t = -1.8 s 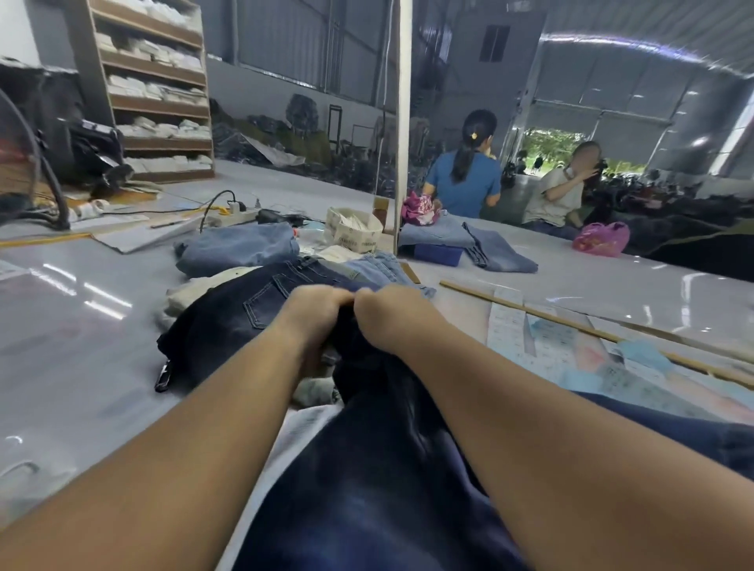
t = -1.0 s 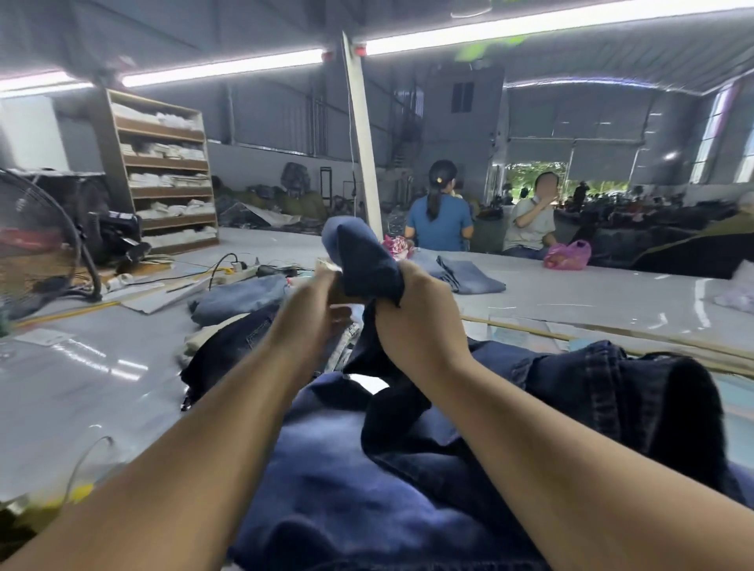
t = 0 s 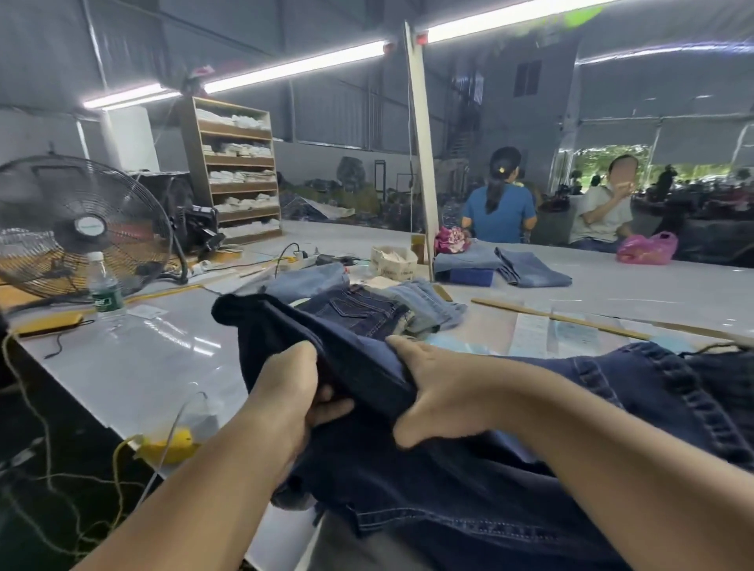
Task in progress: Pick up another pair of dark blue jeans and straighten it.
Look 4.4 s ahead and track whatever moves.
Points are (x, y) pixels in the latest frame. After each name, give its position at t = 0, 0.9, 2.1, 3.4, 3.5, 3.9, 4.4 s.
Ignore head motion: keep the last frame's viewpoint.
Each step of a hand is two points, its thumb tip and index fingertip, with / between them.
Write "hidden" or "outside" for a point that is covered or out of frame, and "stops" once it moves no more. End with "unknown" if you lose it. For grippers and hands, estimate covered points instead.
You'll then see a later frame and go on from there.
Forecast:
dark blue jeans: (459, 418) (503, 426) (564, 414) (636, 472) (640, 471) (654, 483) (656, 479)
left hand: (317, 353)/(340, 344) (449, 404)/(442, 400) (545, 466)/(552, 423) (678, 388)/(658, 389) (665, 370)/(658, 379) (719, 372)/(705, 377) (741, 371)/(724, 404)
right hand: (389, 438)/(373, 344) (461, 437)/(450, 383) (652, 468)/(608, 415) outside outside outside outside

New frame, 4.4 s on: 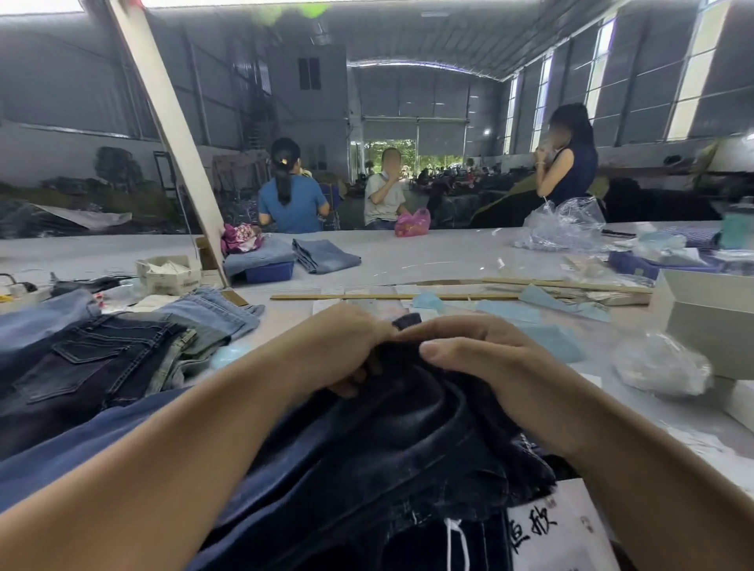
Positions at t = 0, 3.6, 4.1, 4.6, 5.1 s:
dark blue jeans: (342, 453) (355, 449) (374, 449) (387, 463) (376, 473)
left hand: (403, 327)/(397, 358) (363, 366)/(369, 339) (436, 344)/(421, 320) (418, 377)/(435, 346) (418, 440)/(455, 352)
right hand: (423, 353)/(389, 349) (456, 454)/(473, 398) (452, 443)/(448, 450) (447, 469)/(442, 492) (433, 402)/(410, 395)

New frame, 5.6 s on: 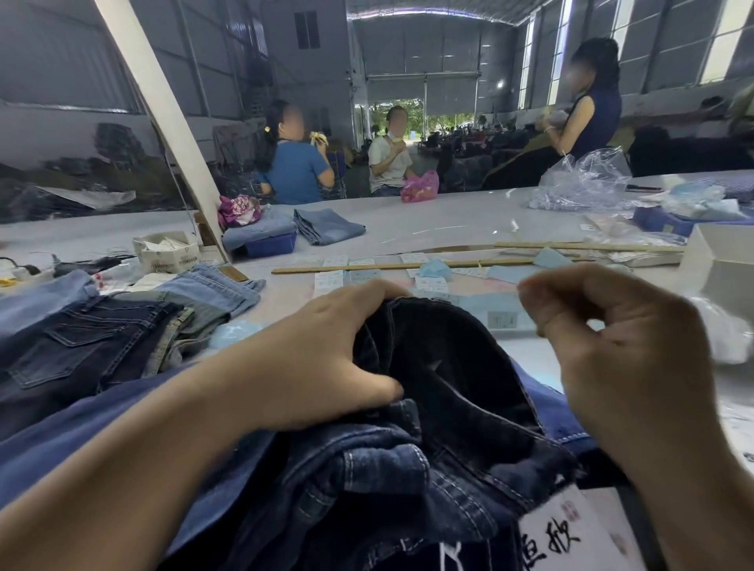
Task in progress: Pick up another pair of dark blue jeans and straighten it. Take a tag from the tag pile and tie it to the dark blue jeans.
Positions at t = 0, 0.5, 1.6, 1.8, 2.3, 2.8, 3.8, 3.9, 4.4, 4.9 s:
dark blue jeans: (342, 465) (348, 464) (372, 489) (360, 479) (367, 479) (385, 467) (378, 415) (387, 409) (404, 408) (404, 408)
long blue sticker strip: (489, 313) (489, 313) (489, 313) (489, 313) (489, 313) (489, 313) (489, 313) (489, 313) (435, 276) (444, 292)
left hand: (408, 385)/(434, 296) (433, 322)/(415, 309) (415, 344)/(483, 335) (458, 337)/(474, 349) (463, 356)/(461, 362) (440, 304)/(428, 322) (475, 260)/(444, 291) (434, 242)/(405, 264) (352, 271)/(347, 272) (345, 327)/(348, 330)
right hand: (512, 292)/(509, 311) (418, 347)/(456, 399) (473, 365)/(460, 370) (478, 369)/(461, 373) (479, 371)/(472, 396) (469, 376)/(468, 395) (469, 385)/(477, 372) (490, 367)/(484, 352) (453, 294)/(453, 291) (440, 327)/(439, 332)

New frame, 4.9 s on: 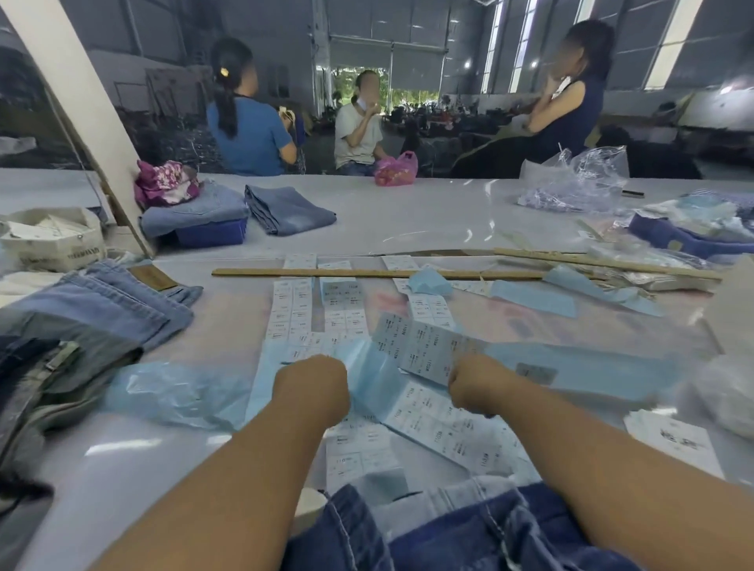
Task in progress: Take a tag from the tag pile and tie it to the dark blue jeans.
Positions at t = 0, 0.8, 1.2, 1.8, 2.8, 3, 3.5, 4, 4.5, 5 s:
short blue sticker sheet: (363, 461) (363, 461) (373, 445) (393, 411) (386, 386) (389, 386) (402, 390) (685, 453) stops
long blue sticker strip: (489, 359) (508, 360) stops
small white label sticker: hidden hidden hidden (380, 400) (374, 372) (373, 372) (357, 328) (666, 263) outside outside
left hand: (324, 389)/(329, 392) (355, 464)/(308, 450) (364, 469)/(341, 471) (370, 413)/(374, 415) (381, 390)/(370, 399) (367, 386)/(364, 397) (339, 326)/(343, 341) (654, 286)/(648, 266) outside outside/(747, 458)
right hand: (461, 389)/(457, 393) (442, 412)/(445, 400) (376, 457)/(403, 467) (408, 386)/(415, 369) (396, 404)/(384, 377) (401, 409)/(389, 384) (417, 406)/(416, 390) (629, 292)/(617, 319) outside outside/(745, 487)

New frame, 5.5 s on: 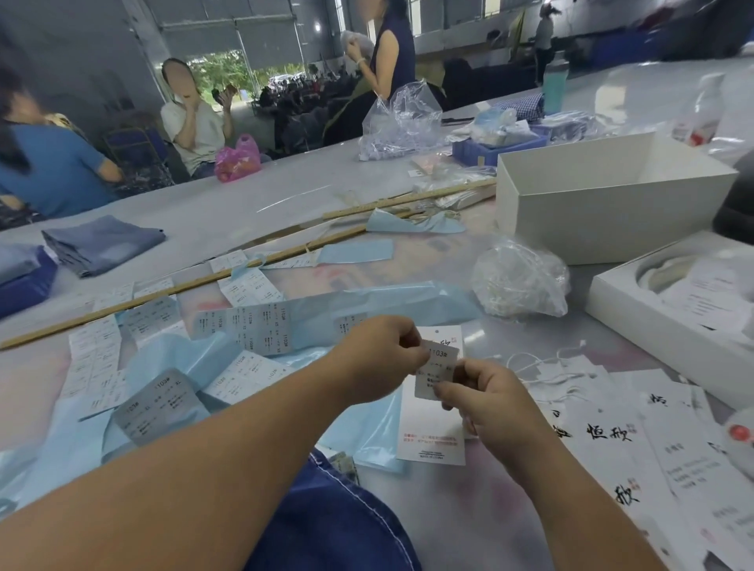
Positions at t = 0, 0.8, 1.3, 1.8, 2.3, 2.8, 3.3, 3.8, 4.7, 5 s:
small white label sticker: (436, 371) (429, 398) (432, 397) (432, 392) (430, 400) (431, 401) (433, 405) (429, 406) (434, 374) (429, 382)
white paper hang tag: (432, 412) (432, 412) (432, 412) (432, 412) (432, 412) (432, 412) (435, 410) (433, 400) (433, 377) (442, 392)
white tag string: hidden hidden hidden hidden hidden hidden (483, 385) (481, 390) (468, 368) (453, 376)
left hand: (428, 345)/(422, 357) (413, 375)/(418, 382) (417, 391)/(418, 384) (418, 394)/(417, 382) (422, 397)/(402, 379) (422, 404)/(400, 405) (413, 409)/(399, 423) (408, 400)/(397, 406) (419, 372)/(422, 376) (437, 394)/(446, 390)
right hand: (435, 388)/(427, 373) (443, 394)/(448, 413) (449, 395)/(455, 410) (449, 392)/(458, 405) (432, 398)/(425, 377) (445, 401)/(446, 396) (488, 400)/(480, 391) (492, 397)/(482, 405) (486, 365)/(464, 360) (443, 380)/(440, 378)

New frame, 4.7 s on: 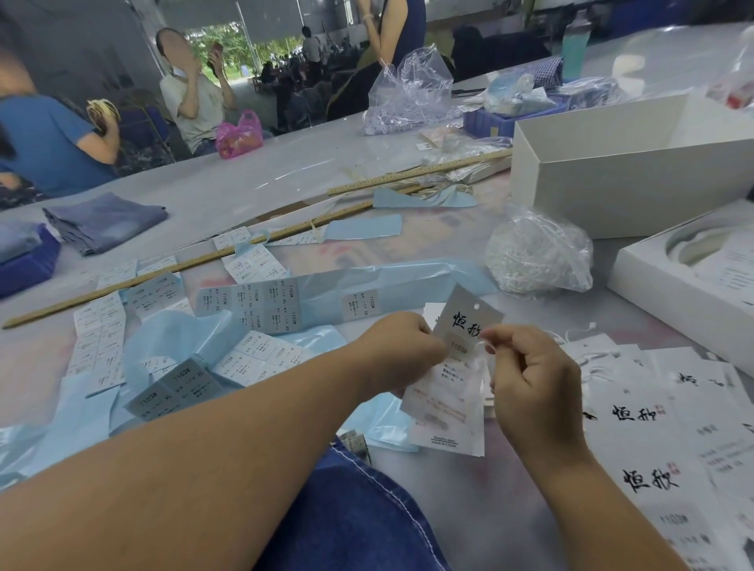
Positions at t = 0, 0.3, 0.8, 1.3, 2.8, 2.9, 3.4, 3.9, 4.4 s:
small white label sticker: (449, 350) (444, 358) (435, 373) (413, 352) hidden hidden hidden hidden hidden
white paper hang tag: (448, 353) (458, 368) (438, 370) (403, 369) hidden hidden hidden hidden hidden
white tag string: (485, 344) (469, 352) (456, 347) (445, 304) hidden hidden hidden hidden hidden
left hand: (432, 348)/(436, 352) (453, 371)/(462, 366) (437, 355)/(450, 350) (441, 264)/(433, 296) unknown
right hand: (505, 340)/(481, 336) (458, 357)/(455, 355) (454, 347)/(451, 368) (465, 372)/(436, 342) unknown

